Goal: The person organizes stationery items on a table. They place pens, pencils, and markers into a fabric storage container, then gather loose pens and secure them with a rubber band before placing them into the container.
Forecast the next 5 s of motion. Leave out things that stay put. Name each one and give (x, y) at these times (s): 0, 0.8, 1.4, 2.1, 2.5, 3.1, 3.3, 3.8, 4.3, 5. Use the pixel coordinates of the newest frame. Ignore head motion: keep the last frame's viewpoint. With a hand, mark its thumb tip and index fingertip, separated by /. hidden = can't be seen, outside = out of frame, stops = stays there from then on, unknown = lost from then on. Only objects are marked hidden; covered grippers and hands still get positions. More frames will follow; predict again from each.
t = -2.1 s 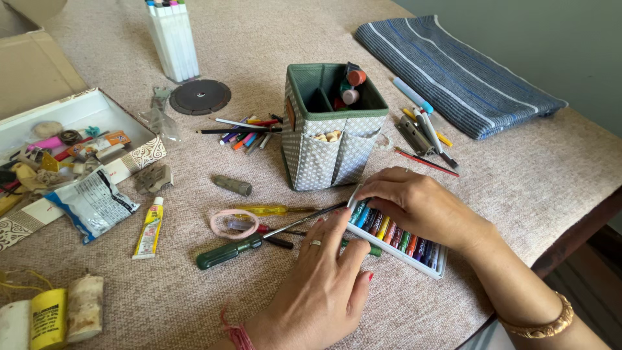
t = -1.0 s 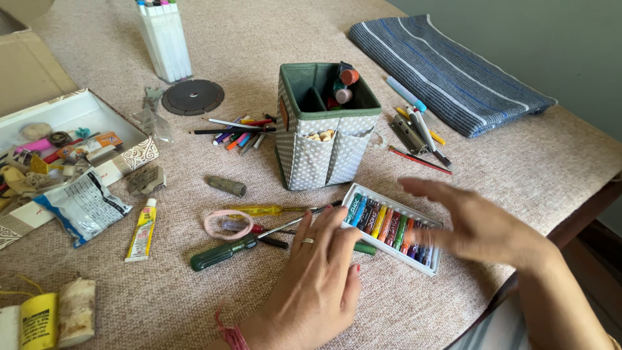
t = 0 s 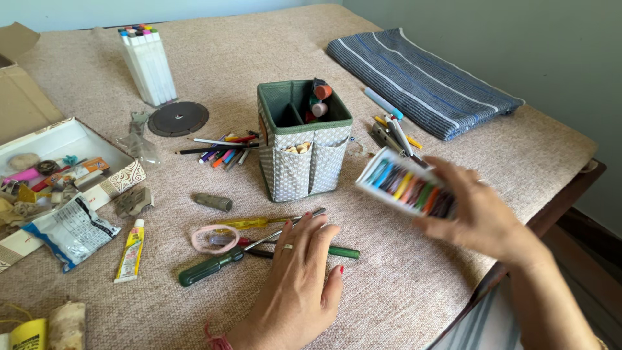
white tray of oil pastels: (408, 189) (462, 164) stops
white pen with red clip: (400, 136) (400, 136) (400, 136) (400, 136) (400, 136) (400, 140) (394, 106) outside (275, 29) (292, 108)
grey pen with white clip: (393, 131) (393, 131) (393, 131) (393, 131) (396, 137) (401, 143) (400, 108) outside (227, 8) (219, 3)
green and orange paintbrush: (339, 251) (343, 252) (249, 245) stops
left hand: (339, 271)/(331, 225) (343, 270)/(332, 222) (328, 259)/(304, 198) (340, 277)/(330, 225) (330, 239)/(320, 188) (250, 2)/outside (242, 7)/(243, 6) (312, 61)/(299, 43) (269, 38)/(260, 29) (265, 26)/(251, 14)
right hand: (413, 230)/(430, 160) (430, 200)/(442, 149) (428, 140)/(414, 122) (394, 113)/(398, 104) (391, 133)/(395, 127) (389, 131)/(397, 125) (398, 95)/(407, 91) (315, 41)/(312, 20) (347, 67)/(340, 52) (329, 126)/(314, 132)

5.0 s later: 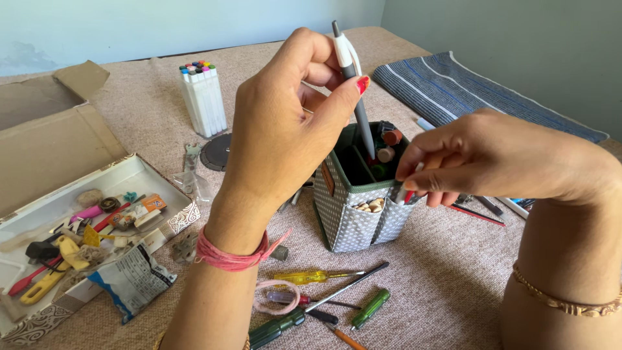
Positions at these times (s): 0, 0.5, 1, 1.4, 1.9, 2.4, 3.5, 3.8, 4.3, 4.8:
white pen with red clip: (409, 191) (399, 204) (401, 209) (397, 203) stops
grey pen with white clip: (354, 90) (357, 96) (375, 116) (398, 128) (455, 140) (429, 177) (412, 199) stops
yellow pen: (462, 167) (462, 167) (462, 167) (462, 167) (462, 167) (462, 167) (462, 167) (462, 167) (455, 170) (466, 129)
left hand: (359, 82)/(344, 71) (362, 89)/(347, 75) (378, 112)/(367, 95) (397, 124)/(397, 110) (424, 143)/(425, 116) (395, 141)/(391, 136) (382, 190)/(374, 181) (380, 185)/(371, 178) (386, 178)/(375, 166) (383, 168)/(377, 153)
right hand: (411, 179)/(389, 182) (402, 196)/(400, 198) (400, 194)/(405, 198) (459, 84)/(442, 59) (501, 91)/(495, 78) (466, 124)/(466, 122) (413, 187)/(416, 187) (417, 161)/(412, 149) (450, 160)/(447, 157) (461, 122)/(459, 115)

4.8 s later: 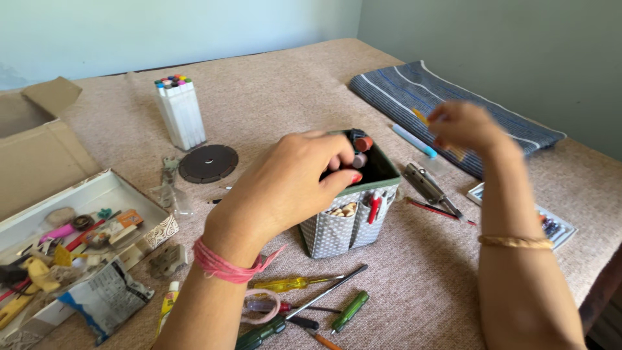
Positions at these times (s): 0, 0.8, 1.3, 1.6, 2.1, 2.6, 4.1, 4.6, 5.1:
yellow pen: (437, 134) (422, 137) (398, 176) (400, 182) (394, 200) (379, 198) stops
translucent black pen: (442, 197) (442, 197) (442, 197) (442, 197) (442, 197) (441, 195) (416, 152) (410, 161) (395, 175)
left hand: (355, 175)/(349, 161) (365, 152)/(349, 149) (367, 163)/(354, 160) (368, 166)/(354, 162) (364, 167)/(353, 164) (360, 163)/(351, 160) (363, 175)/(352, 166) (369, 200)/(359, 187) (359, 189)/(359, 182)
right hand: (433, 128)/(431, 121) (429, 108)/(422, 77) (411, 145)/(408, 136) (402, 160)/(393, 146) (392, 185)/(388, 185) (424, 174)/(424, 175) (444, 105)/(455, 109) (426, 119)/(431, 122) (415, 147)/(404, 140)

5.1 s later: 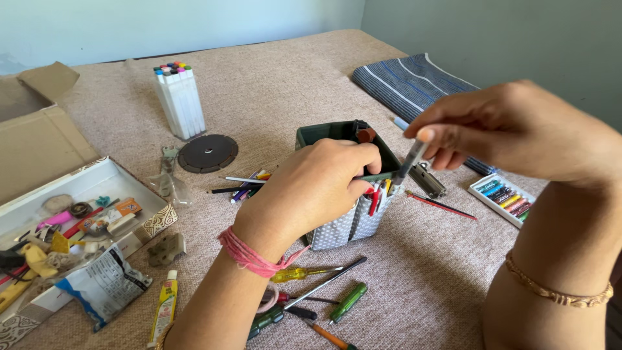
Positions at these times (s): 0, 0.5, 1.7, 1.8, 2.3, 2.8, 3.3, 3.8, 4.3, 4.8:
grey dotted fabric organizer: (346, 191) (345, 192) (349, 193) (349, 192) (350, 191) (353, 191) (361, 181) (371, 187) (376, 179) (356, 180)
translucent black pen: (409, 162) (400, 185) (396, 191) (398, 189) (398, 189) (399, 187) hidden hidden hidden hidden
left hand: (367, 180)/(367, 173) (369, 187)/(365, 180) (366, 183)/(360, 176) (366, 183)/(360, 176) (367, 185)/(362, 181) (350, 147)/(351, 147) (289, 126)/(288, 125) (336, 152)/(320, 148) (351, 193)/(340, 165) (326, 179)/(303, 180)
right hand: (426, 138)/(413, 132) (408, 164)/(408, 163) (397, 184)/(379, 165) (399, 181)/(380, 164) (388, 186)/(386, 164) (391, 138)/(384, 136) (392, 139)/(390, 109) (386, 132)/(373, 116) (399, 94)/(398, 89) (448, 89)/(450, 86)

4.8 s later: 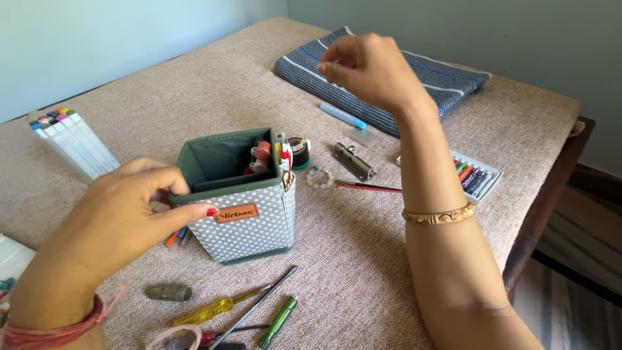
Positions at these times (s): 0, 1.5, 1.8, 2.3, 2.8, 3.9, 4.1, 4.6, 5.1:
grey dotted fabric organizer: (239, 198) (252, 208) stops
black tape roll with white core: (297, 147) (295, 119) (274, 99) (142, 161) (113, 118) (178, 155) (181, 150) (205, 179) hidden
black tape roll: (298, 157) hidden (284, 105) (183, 162) (129, 151) (112, 170) (159, 180) (168, 195) (160, 191)
green tape roll: (300, 165) hidden (273, 122) (179, 182) (131, 172) (123, 182) hidden hidden hidden
left hand: (205, 207)/(181, 214) (95, 197)/(76, 182) (151, 161)/(180, 148) (134, 137)/(194, 128) (92, 133)/(135, 135) (120, 156)/(125, 155) (183, 183)/(167, 185) (188, 209)/(172, 201) (180, 193)/(165, 192)
right hand: (322, 71)/(326, 65) (309, 140)/(296, 116) (282, 138)/(275, 84) (168, 204)/(171, 128) (171, 138)/(159, 73) (197, 181)/(199, 132) (204, 176)/(201, 125) (222, 207)/(223, 162) (190, 201)/(199, 170)

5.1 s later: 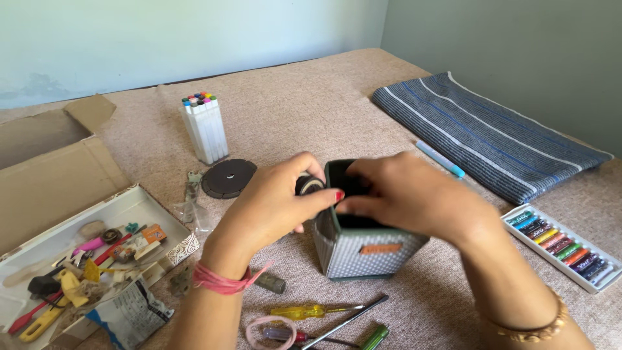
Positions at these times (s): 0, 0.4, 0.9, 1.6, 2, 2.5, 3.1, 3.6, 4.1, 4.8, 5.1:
grey dotted fabric organizer: (369, 226) (369, 226) (369, 226) (369, 226) (369, 226) (369, 226) (371, 209) (361, 182) (366, 212) (361, 220) (363, 219)
black tape roll: (310, 187) (338, 159) (358, 153) hidden hidden hidden hidden hidden hidden hidden hidden
green tape roll: hidden (320, 151) (324, 162) (345, 154) (369, 159) hidden hidden hidden hidden hidden hidden
small white bottle: hidden hidden hidden hidden hidden hidden hidden hidden hidden (388, 199) (402, 201)
left hand: (337, 194)/(318, 190) (346, 139)/(337, 116) (311, 127)/(332, 138) (345, 147)/(354, 115) (367, 155)/(361, 106) (333, 143)/(317, 121) (339, 156)/(323, 135) (345, 175)/(328, 169) (352, 216)/(326, 203) (343, 204)/(318, 193) (343, 204)/(319, 196)
right hand: (342, 204)/(346, 177) (345, 185)/(340, 137) (372, 148)/(367, 131) (385, 164)/(366, 133) (393, 157)/(382, 133) (393, 167)/(395, 151) (397, 164)/(397, 141) (405, 130)/(403, 122) (391, 170)/(389, 172) (395, 187)/(386, 179) (410, 159)/(401, 150)

